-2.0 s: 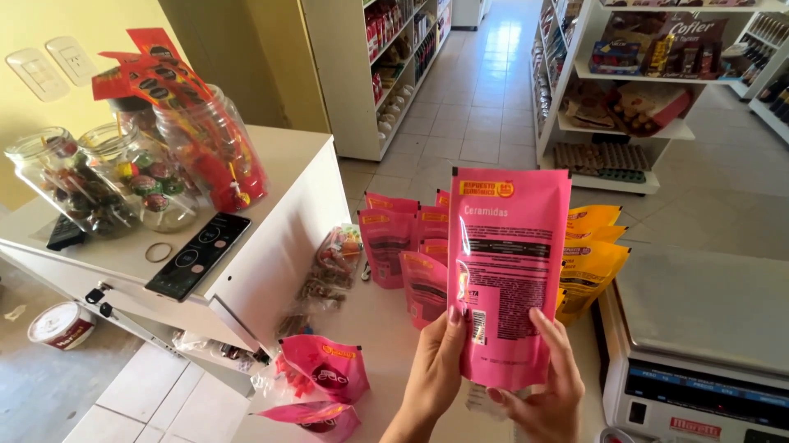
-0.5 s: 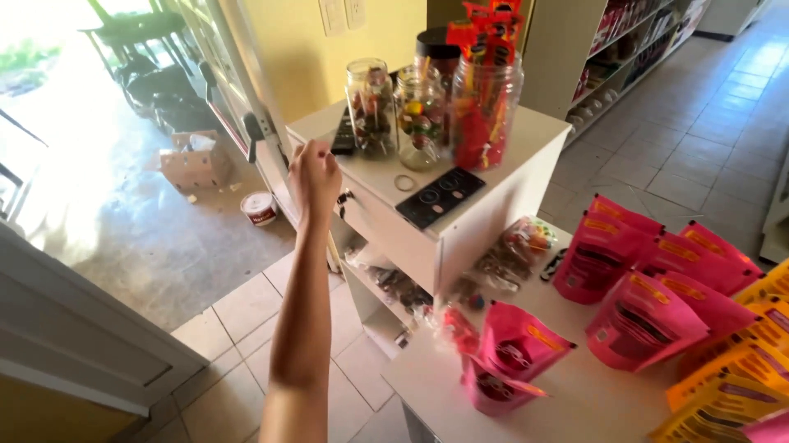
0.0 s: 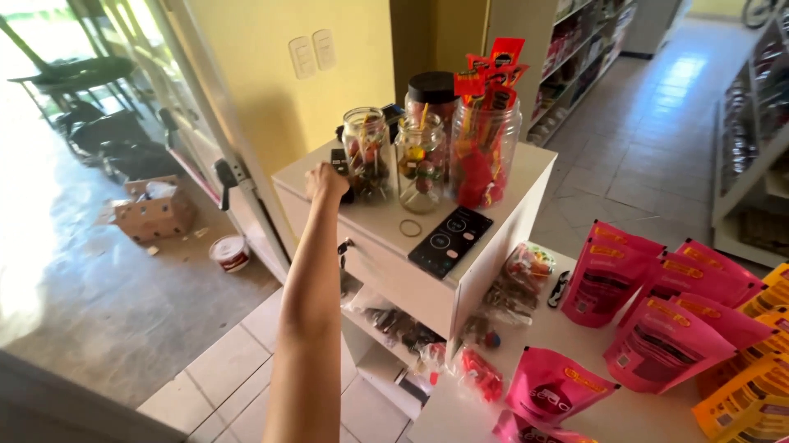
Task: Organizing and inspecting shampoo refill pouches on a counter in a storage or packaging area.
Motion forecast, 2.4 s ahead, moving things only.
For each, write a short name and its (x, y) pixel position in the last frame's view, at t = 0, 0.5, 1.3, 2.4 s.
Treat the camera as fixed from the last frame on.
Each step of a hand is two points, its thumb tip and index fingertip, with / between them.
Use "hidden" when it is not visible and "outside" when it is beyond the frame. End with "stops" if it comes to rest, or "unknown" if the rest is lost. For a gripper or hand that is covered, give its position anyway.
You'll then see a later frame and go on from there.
black remote control: (341, 172) (297, 131) (580, 231) (660, 234)
left hand: (349, 177)/(327, 173) (300, 137)/(300, 145) (581, 256)/(593, 245) (670, 265)/(680, 240)

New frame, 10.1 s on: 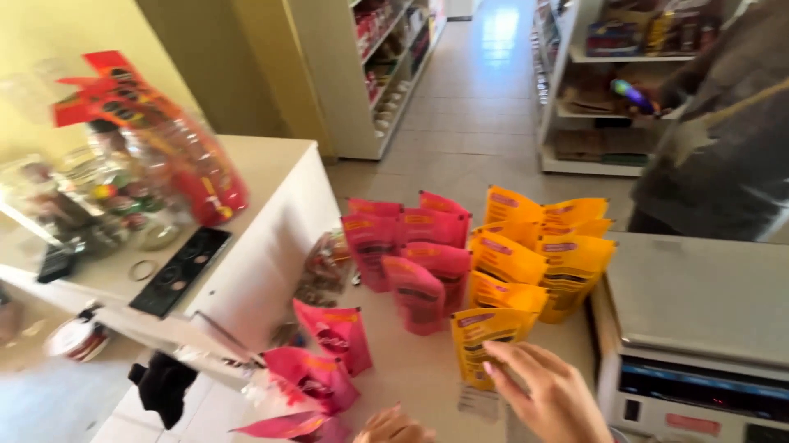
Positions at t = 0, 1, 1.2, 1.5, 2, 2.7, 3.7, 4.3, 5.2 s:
pink shampoo refill pouch: (415, 295) (405, 315) (399, 315) (405, 331) (415, 332) (427, 321) stops
right hand: (488, 367)/(484, 346) (531, 360)/(528, 328) (523, 361)/(519, 328) (512, 362)/(507, 330) (510, 353)/(506, 337) (461, 364)/(532, 320) (459, 360)/(510, 321) (460, 359)/(510, 320) (495, 328)/(496, 315)

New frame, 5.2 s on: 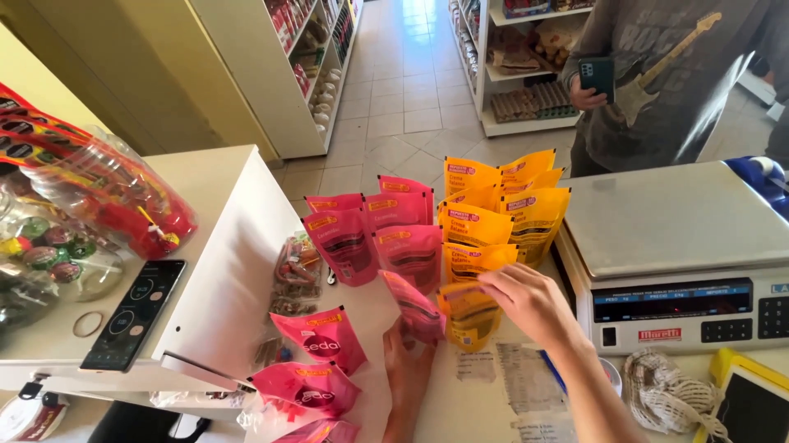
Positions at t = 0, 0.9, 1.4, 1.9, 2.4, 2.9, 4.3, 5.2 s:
yellow shampoo refill pouch: (471, 314) (553, 321) (534, 271) (538, 264) (537, 271) stops
yellow shampoo refill pouch: (477, 262) (477, 262) (477, 262) (477, 262) (477, 262) (489, 293) (553, 299) (573, 290)
right hand: (481, 293)/(480, 280) (571, 259)/(563, 257) (553, 236)/(547, 235) (547, 240)/(559, 240) (509, 247)/(517, 234) (505, 279)/(517, 290) (569, 283)/(571, 272) (432, 275)/(399, 268)

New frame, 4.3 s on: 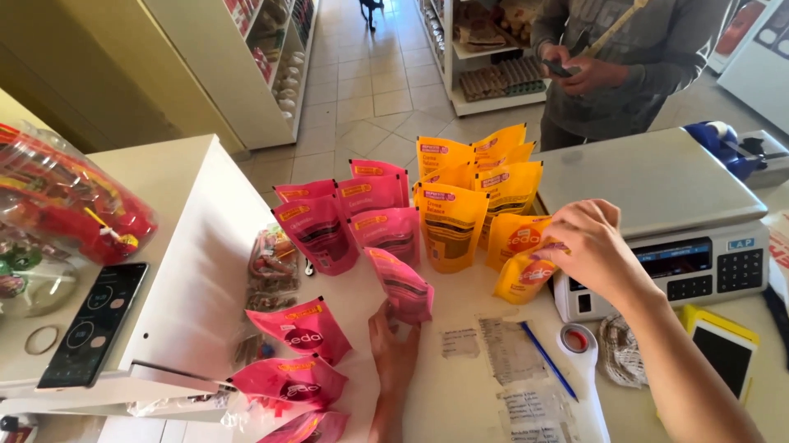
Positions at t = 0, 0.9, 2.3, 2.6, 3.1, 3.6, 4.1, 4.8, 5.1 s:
pink shampoo refill pouch: (387, 234) (387, 234) (382, 237) (374, 240) (375, 258) (376, 257) (379, 264) stops
pink shampoo refill pouch: (369, 194) (369, 194) (369, 194) (369, 194) (369, 194) (369, 194) (376, 214) (380, 217) (384, 219)
yellow shampoo refill pouch: (528, 273) (486, 305) stops
left hand: (418, 323)/(390, 300) (413, 329)/(389, 301) (426, 312)/(358, 294) (418, 318)/(376, 298) (418, 318)/(359, 294) (413, 321)/(357, 289) (415, 319)/(369, 285) stops
right hand: (542, 256)/(544, 245) (409, 259)/(374, 254) (387, 204)/(374, 209) (392, 221)/(373, 241) (370, 241)/(388, 240) (366, 238)/(391, 236) (384, 186)/(368, 173) (393, 198)/(385, 208) (372, 200)/(383, 206)

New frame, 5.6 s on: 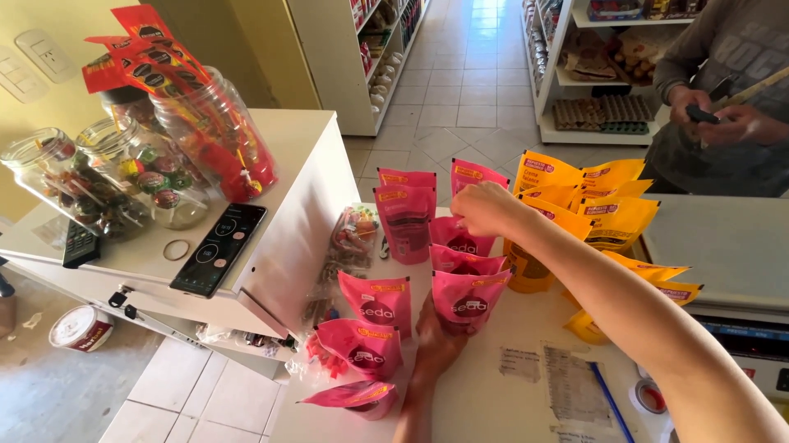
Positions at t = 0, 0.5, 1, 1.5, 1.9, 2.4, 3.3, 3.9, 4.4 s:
pink shampoo refill pouch: (478, 176) (474, 197) (476, 201) (465, 211) (470, 212) (469, 214) stops
left hand: (476, 326)/(448, 285) (478, 321)/(449, 282) (481, 320)/(452, 281) (479, 319)/(446, 281) (473, 320)/(449, 286) (470, 321)/(447, 287) (437, 310)/(441, 303) (450, 325)/(439, 294) (444, 330)/(438, 298)
right hand: (457, 225)/(471, 227) (480, 176)/(469, 179) (484, 173)/(471, 176) (465, 196)/(480, 197) (470, 203)/(480, 206) (444, 190)/(451, 196) (453, 366)/(452, 371) (496, 337)/(487, 352) (488, 344)/(484, 350)

